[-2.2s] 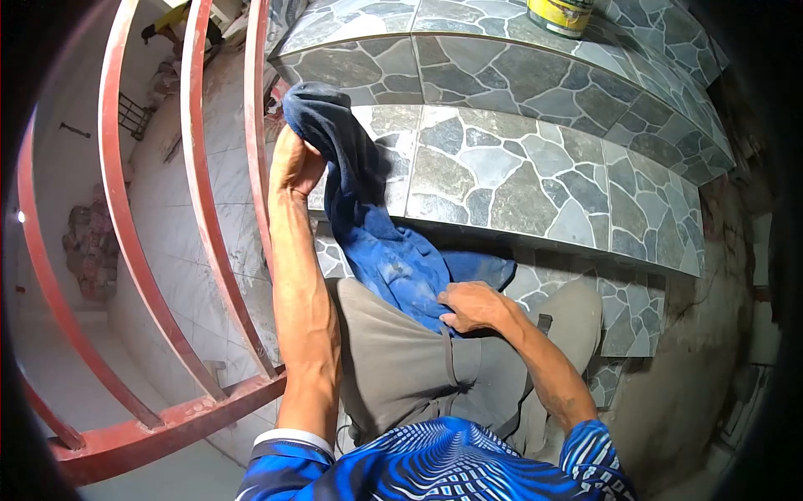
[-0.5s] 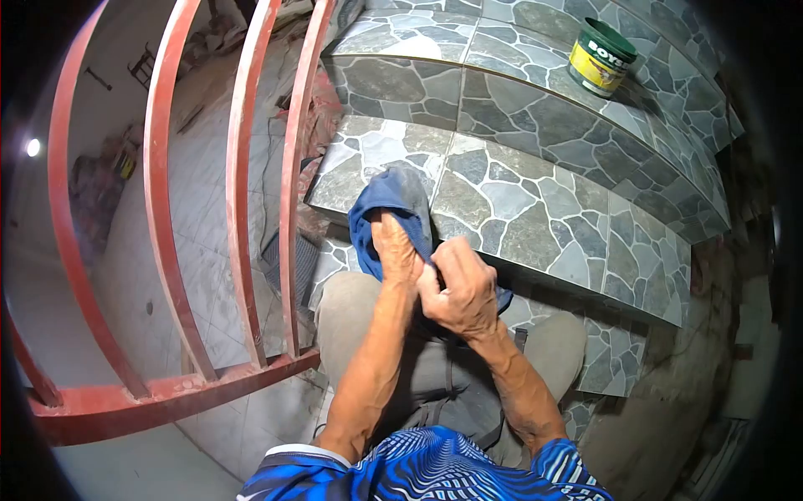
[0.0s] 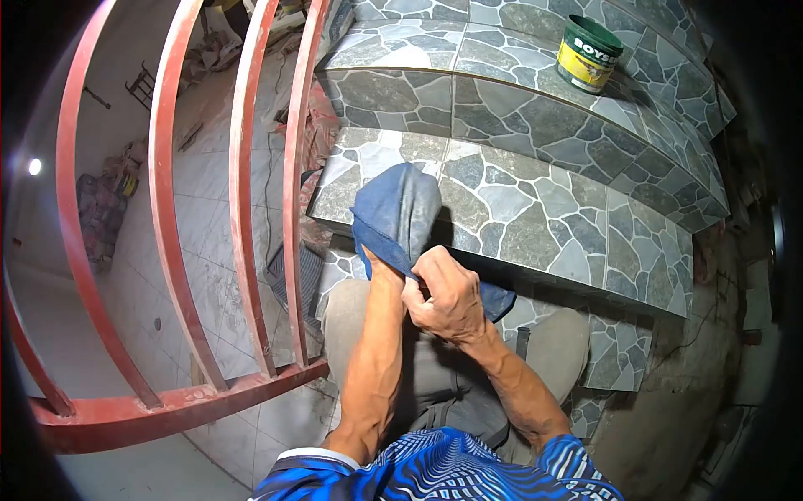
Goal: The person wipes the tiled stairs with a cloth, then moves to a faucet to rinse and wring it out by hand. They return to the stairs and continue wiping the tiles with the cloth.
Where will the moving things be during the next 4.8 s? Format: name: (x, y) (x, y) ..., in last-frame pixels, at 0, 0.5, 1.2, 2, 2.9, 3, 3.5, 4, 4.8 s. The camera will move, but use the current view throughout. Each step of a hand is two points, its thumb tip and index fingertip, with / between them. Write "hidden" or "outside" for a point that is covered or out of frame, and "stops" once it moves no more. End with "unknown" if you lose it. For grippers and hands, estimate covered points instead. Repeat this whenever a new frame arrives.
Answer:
blue cloth: (399, 219) (412, 206) (457, 269) (599, 336) outside outside hidden hidden hidden
left hand: (422, 206)/(418, 181) (416, 183)/(415, 178) (464, 213)/(453, 214) (679, 316)/(666, 305) unknown
right hand: (415, 279)/(423, 278) (427, 282)/(435, 281) (445, 342)/(463, 324) (563, 384)/(587, 372) (651, 500)/(649, 486) outside unknown

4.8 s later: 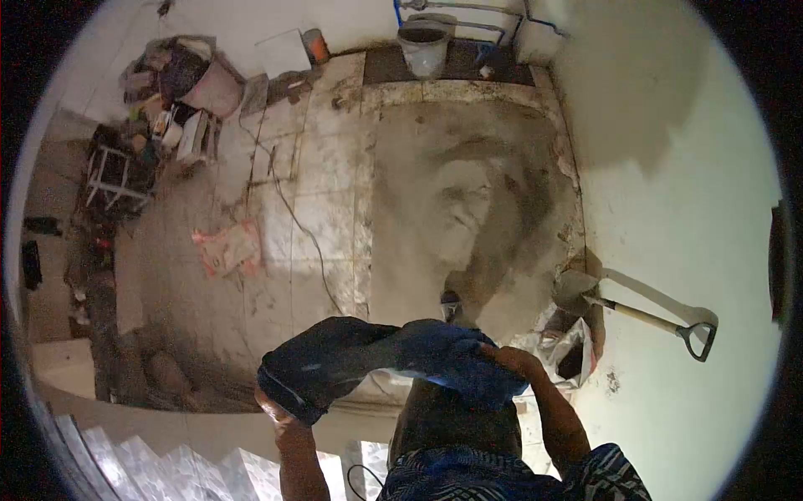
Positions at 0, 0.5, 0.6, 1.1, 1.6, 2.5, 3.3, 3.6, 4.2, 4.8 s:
blue cloth: (389, 351) (355, 190) (346, 179) (327, 90) (356, 42) (374, 23) (387, 32) (392, 23) (397, 33) (403, 26)
grey plastic bucket: (424, 50) (424, 50) (424, 50) (424, 50) (424, 50) (424, 50) (431, 55) (430, 56) (441, 54) (463, 93)
left hand: (285, 376)/(279, 360) (229, 198)/(241, 194) (237, 163)/(249, 161) (310, 46)/(315, 47) (341, 13)/(347, 16) (364, 17)/(371, 19) (370, 26)/(376, 29) (374, 15)/(380, 18) (388, 24)/(391, 29) (401, 16)/(405, 19)
right hand: (480, 346)/(488, 359) (429, 218)/(426, 237) (417, 214)/(414, 232) (351, 135)/(361, 149) (362, 76)/(366, 86) outside (436, 57)/(440, 62) (431, 61)/(437, 61) (451, 49)/(455, 56) (469, 88)/(470, 95)

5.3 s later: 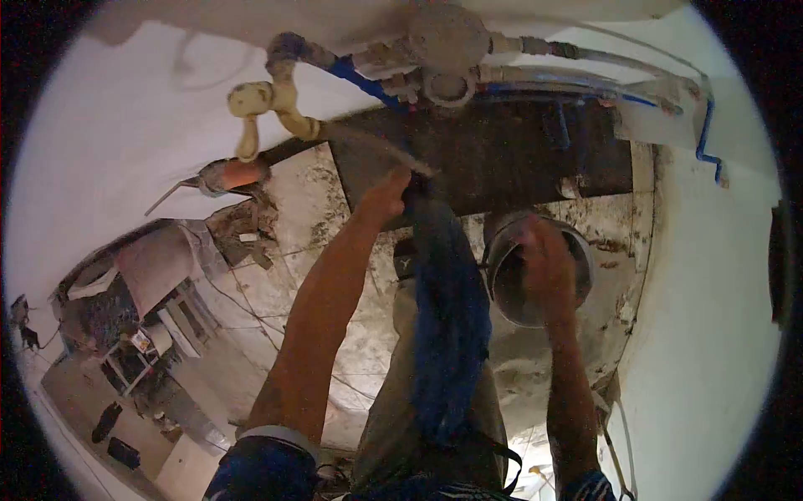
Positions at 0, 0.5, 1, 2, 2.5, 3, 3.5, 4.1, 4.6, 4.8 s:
blue cloth: (449, 301) (443, 273) (446, 280) (429, 298) (433, 283) (436, 289) (429, 298) (439, 284) (433, 292) (428, 301)
cream faucet handle: (248, 113) (263, 97) (251, 113) (241, 118) stops
left hand: (406, 201)/(408, 174) (411, 178)/(425, 178) (416, 190)/(418, 174) (430, 176)/(429, 175) (423, 144)/(437, 144) (448, 158)/(446, 153) (449, 178)/(444, 180) (413, 179)/(421, 157) (451, 182)/(451, 182) (445, 188)/(446, 189)
right hand: (530, 249)/(540, 225) (252, 155)/(263, 88) (280, 162)/(298, 99) (449, 167)/(454, 175) (451, 186)/(454, 185) (467, 167)/(462, 173) (457, 170)/(466, 169) (467, 190)/(470, 195) (464, 158)/(464, 166) (467, 162)/(463, 173)

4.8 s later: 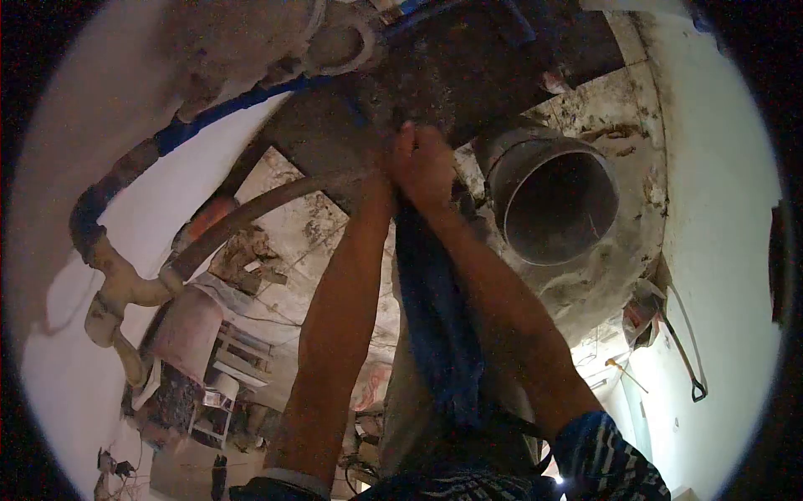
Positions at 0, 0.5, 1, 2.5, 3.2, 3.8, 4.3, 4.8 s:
blue cloth: (437, 294) (450, 266) (444, 259) (452, 273) (452, 278) (437, 269) (447, 287) (442, 272)
left hand: (407, 150)/(411, 148) (383, 152)/(381, 123) (382, 131)/(369, 103) (372, 104)/(398, 101) (414, 132)/(412, 141) (367, 175)/(363, 154) (394, 138)/(399, 138) (361, 123)/(388, 123)
right hand: (412, 122)/(415, 134) (434, 142)/(421, 144) (420, 157)/(426, 151) (413, 151)/(424, 138) (431, 133)/(443, 134) (410, 129)/(401, 124) (389, 121)/(401, 122) (401, 137)/(408, 137)

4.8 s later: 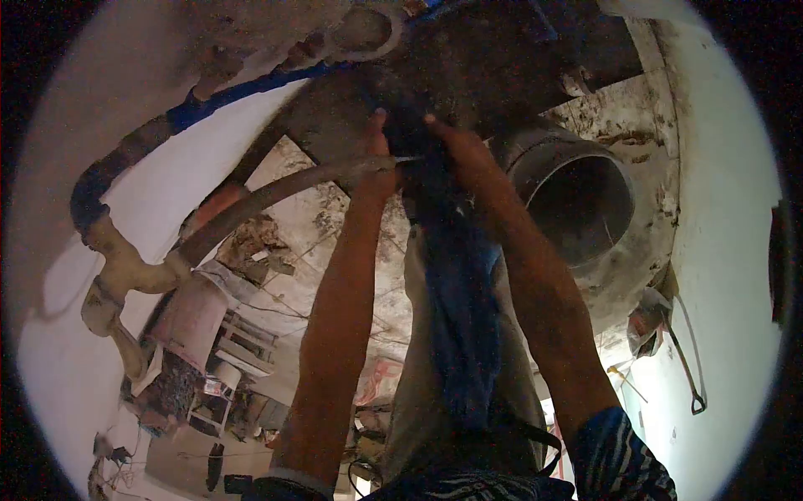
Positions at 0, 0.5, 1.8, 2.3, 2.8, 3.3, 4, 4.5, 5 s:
blue cloth: (458, 269) (464, 301) (463, 290) (460, 275) (459, 285) (458, 283) (456, 277) stops
left hand: (383, 113)/(409, 115) (409, 123)/(418, 125) (420, 118)/(429, 117) (401, 106)/(427, 111) (429, 151)/(399, 131) (397, 138)/(409, 132) (449, 176)/(447, 166) (432, 177)/(426, 176) (425, 192)/(430, 170)
right hand: (423, 129)/(429, 130) (398, 149)/(418, 129) (413, 123)/(430, 114) (439, 117)/(423, 120) (387, 115)/(390, 119) (391, 125)/(395, 118) (410, 123)/(406, 122) (402, 117)/(398, 116) (381, 134)/(387, 115)

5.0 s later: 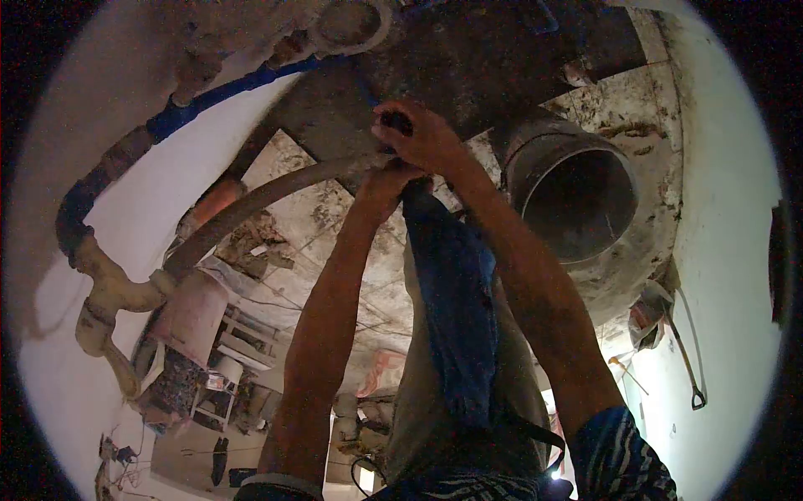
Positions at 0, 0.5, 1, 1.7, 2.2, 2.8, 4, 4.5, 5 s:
blue cloth: (452, 276) (453, 277) (453, 272) (448, 277) (453, 284) (454, 280) (456, 294) (466, 357) (450, 253)
left hand: (422, 188)/(426, 165) (421, 143)/(441, 151) (388, 126)/(445, 144) (404, 151)/(426, 152) (432, 166)/(424, 166) (423, 172)/(427, 169) (446, 170)/(436, 178) (432, 144)/(433, 159) (436, 134)/(436, 154)
right hand: (373, 129)/(379, 109) (396, 128)/(390, 120) (402, 115)/(389, 116) (388, 128)/(374, 126) (381, 114)/(388, 108) (388, 142)/(401, 110) (411, 115)/(412, 103) (179, 333)/(139, 308) (143, 375)/(113, 345)

